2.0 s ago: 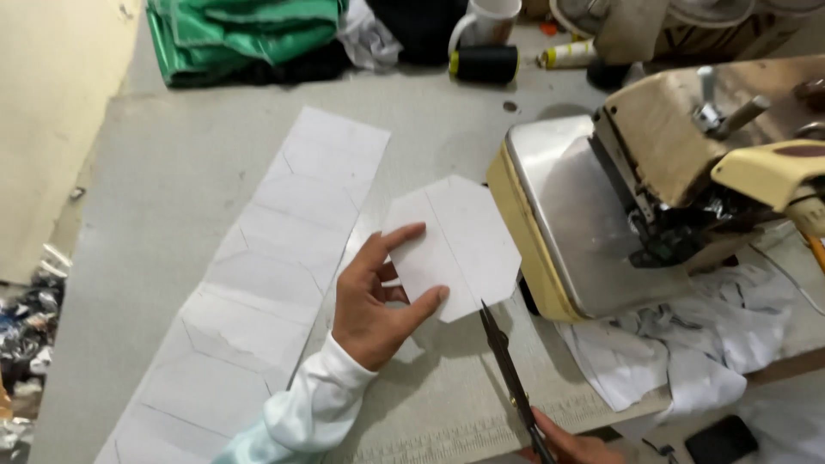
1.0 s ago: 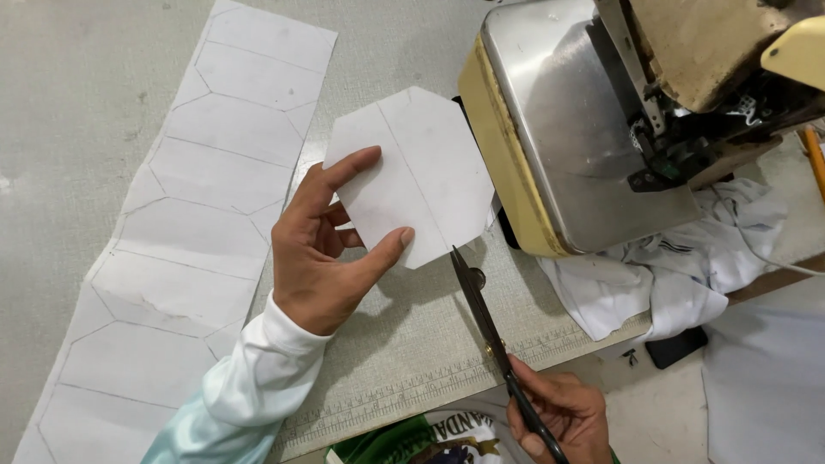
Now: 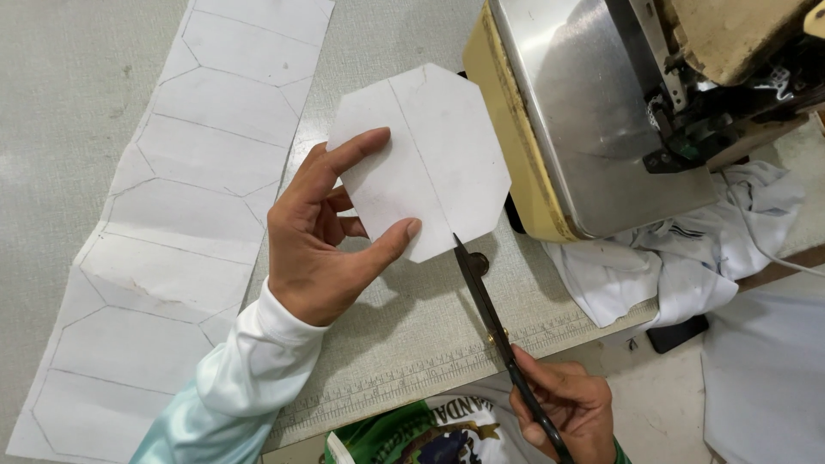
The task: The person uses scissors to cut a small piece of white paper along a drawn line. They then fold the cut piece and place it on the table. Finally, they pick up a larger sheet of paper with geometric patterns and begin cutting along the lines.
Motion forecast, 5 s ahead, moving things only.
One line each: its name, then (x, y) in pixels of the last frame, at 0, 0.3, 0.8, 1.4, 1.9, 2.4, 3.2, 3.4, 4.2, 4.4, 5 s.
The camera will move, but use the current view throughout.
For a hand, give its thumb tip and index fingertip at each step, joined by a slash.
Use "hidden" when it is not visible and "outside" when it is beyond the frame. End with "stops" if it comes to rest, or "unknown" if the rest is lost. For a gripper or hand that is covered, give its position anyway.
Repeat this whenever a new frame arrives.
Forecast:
small white paper pattern piece: (419, 161) (420, 159) (421, 160) (438, 172) (437, 169) (443, 174) (446, 177) (453, 182) (458, 186) (459, 187) (467, 196)
left hand: (417, 223)/(382, 136) (418, 225)/(380, 136) (421, 225)/(382, 137) (433, 240)/(397, 147) (434, 238)/(396, 148) (438, 243)/(402, 152) (441, 247)/(408, 155) (446, 251)/(414, 161) (453, 259)/(421, 168) (455, 261)/(423, 170) (460, 267)/(431, 179)
right hand: (515, 425)/(522, 347) (509, 428)/(521, 349) (506, 427)/(519, 351) (511, 429)/(523, 350) (499, 419)/(519, 350) (512, 428)/(523, 352) (498, 428)/(517, 350) (506, 430)/(518, 345) (495, 420)/(516, 343) (505, 423)/(520, 343) (496, 414)/(517, 342)

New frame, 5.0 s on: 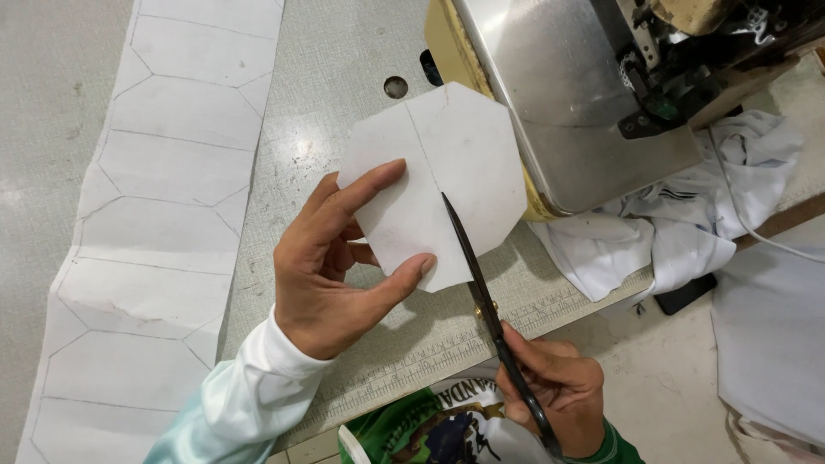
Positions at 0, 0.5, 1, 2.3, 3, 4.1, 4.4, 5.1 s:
small white paper pattern piece: (432, 184) (425, 182) (431, 188) (425, 191) (431, 198) (432, 201) (428, 206) (426, 214)
left hand: (433, 259)/(392, 170) (431, 258)/(390, 169) (434, 265)/(394, 176) (439, 268)/(401, 178) (443, 274)/(407, 181) (447, 279)/(410, 185) (449, 282)/(411, 186) (452, 283)/(416, 188)
right hand: (493, 398)/(509, 325) (491, 405)/(508, 321) (489, 395)/(505, 320) (482, 394)/(504, 313) (489, 395)/(502, 310) (474, 385)/(500, 306) (484, 391)/(502, 303) (484, 385)/(501, 297)

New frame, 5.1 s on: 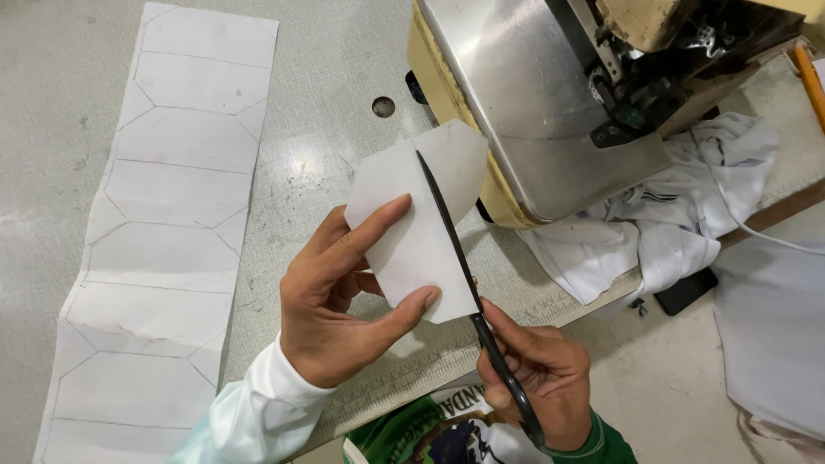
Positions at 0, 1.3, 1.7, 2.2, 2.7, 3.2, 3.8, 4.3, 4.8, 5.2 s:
black tailor scissors: (476, 299) (385, 266) (376, 257) (366, 265) stops
small white paper pattern piece: (410, 226) (185, 165) (212, 163) (202, 178) (214, 190) (231, 163) (175, 167) (140, 142) (138, 150) (156, 173)
white half-octagon paper piece: hidden (352, 212) (352, 212) (352, 212) (352, 212) (352, 212) (352, 212) (348, 193) (322, 169) (363, 184)
left hand: (438, 291)/(399, 202) (210, 175)/(171, 143) (245, 177)/(253, 163) (233, 179)/(223, 135) (242, 179)/(226, 139) (284, 180)/(275, 155) (192, 165)/(156, 126) (162, 154)/(124, 121) (154, 168)/(125, 160) (180, 190)/(189, 152)
right hand: (477, 389)/(490, 303) (436, 330)/(444, 325) (422, 297)/(427, 286) (324, 204)/(349, 239) (358, 183)/(346, 211) (285, 180)/(319, 184) (346, 198)/(390, 175) (340, 211)/(370, 169) (316, 171)/(306, 119) (374, 104)/(333, 115)

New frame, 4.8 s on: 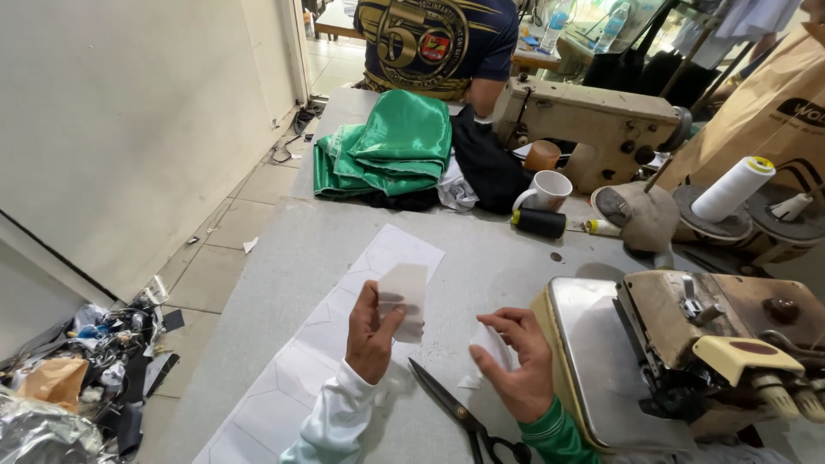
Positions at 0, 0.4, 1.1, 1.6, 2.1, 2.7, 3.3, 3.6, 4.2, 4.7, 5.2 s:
small white paper pattern piece: (402, 300) (407, 314) (449, 322) (471, 397) (455, 354) (456, 340) (463, 343) stops
white half-octagon paper piece: (494, 348) (506, 364) (512, 340) (502, 357) (467, 355) (465, 338) (471, 339) stops
left hand: (403, 310)/(394, 301) (418, 326)/(421, 311) (452, 341)/(443, 331) (441, 388)/(447, 377) (442, 341)/(448, 311) (434, 327)/(423, 322) (435, 331)/(437, 315) (434, 330)/(438, 319) (425, 324)/(433, 310) (431, 336)/(446, 309) (435, 330)/(439, 315)
right hand: (474, 347)/(479, 320) (517, 328)/(490, 323) (545, 322)/(508, 305) (496, 346)/(493, 335) (471, 347)/(452, 348) (477, 347)/(491, 326) (491, 334)/(487, 324) (495, 334)/(489, 322) (489, 341)/(489, 321) (503, 333)/(502, 326) (484, 339)/(496, 323)

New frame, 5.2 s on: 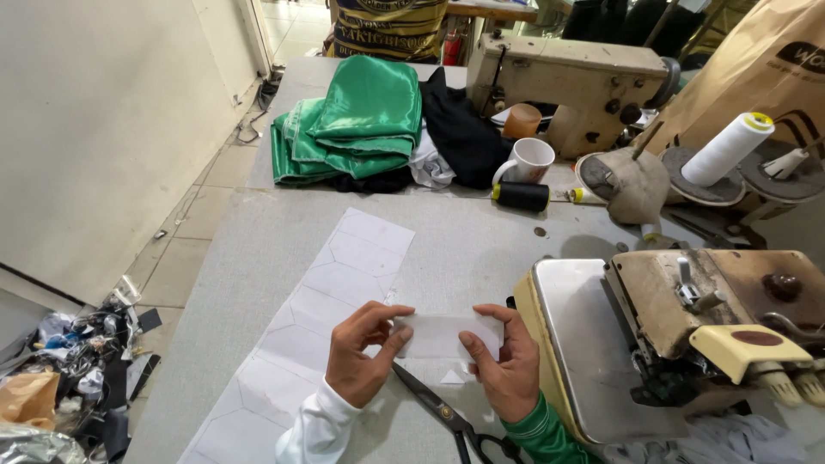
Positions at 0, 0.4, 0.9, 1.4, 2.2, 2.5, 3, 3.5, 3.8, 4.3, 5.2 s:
small white paper pattern piece: (443, 338) (451, 330) (444, 341) (441, 359) (439, 358) (428, 349) (432, 356) (441, 345) (444, 339) (459, 346) (443, 341)
white half-octagon paper piece: (449, 339) (458, 332) (451, 355) (457, 378) (454, 369) (437, 368) (439, 361) (446, 348) (449, 342) (464, 347) (447, 343)
left hand: (409, 331)/(413, 315) (413, 339)/(412, 303) (412, 334)/(413, 309) (436, 360)/(426, 322) (423, 350)/(427, 319) (399, 339)/(405, 304) (412, 343)/(412, 300) (409, 331)/(406, 329) (406, 331)/(410, 303) (419, 343)/(423, 322) (406, 329)/(409, 316)
right hand: (465, 334)/(477, 314) (477, 329)/(490, 313) (485, 325)/(474, 318) (460, 340)/(465, 330) (461, 340)/(460, 331) (438, 361)/(445, 322) (454, 344)/(452, 334) (468, 334)/(466, 318) (471, 333)/(476, 322) (485, 325)/(495, 324) (464, 334)/(463, 319)

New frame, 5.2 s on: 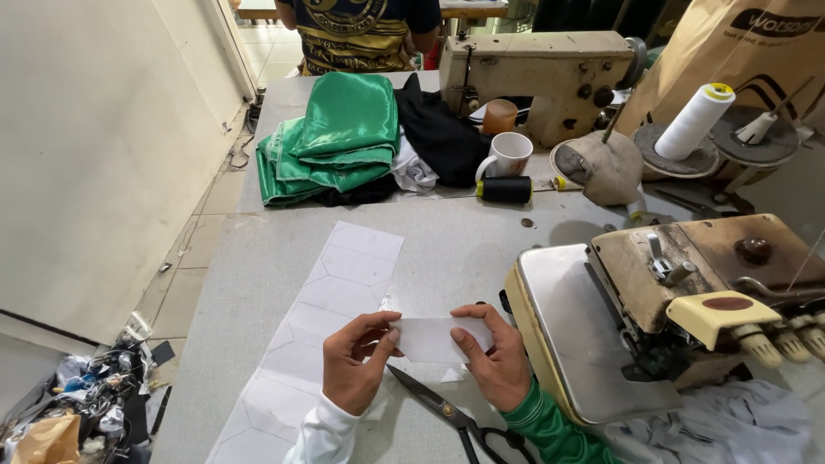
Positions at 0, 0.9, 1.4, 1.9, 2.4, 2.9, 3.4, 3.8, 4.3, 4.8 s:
small white paper pattern piece: (436, 339) (430, 344) (437, 349) (424, 345) (417, 350) (420, 354) (417, 347) (412, 357) (407, 357) (413, 374)
white half-octagon paper piece: (440, 340) (434, 345) (440, 350) (426, 346) (420, 351) (423, 355) (420, 348) (414, 357) (410, 357) (415, 374)
left hand: (397, 332)/(400, 318) (412, 342)/(412, 323) (418, 347)/(419, 329) (401, 338)/(407, 324) (393, 342)/(400, 329) (401, 347)/(409, 335) (406, 343)/(410, 327) (417, 360)/(409, 353) (412, 361)/(411, 347) (379, 377)/(416, 350)
right hand: (455, 330)/(454, 316) (437, 346)/(440, 318) (454, 328)/(451, 322) (420, 376)/(432, 315) (417, 378)/(427, 319) (413, 381)/(424, 321) (416, 372)/(428, 318) (416, 367)/(419, 329) (417, 362)/(416, 326) (425, 387)/(426, 338)

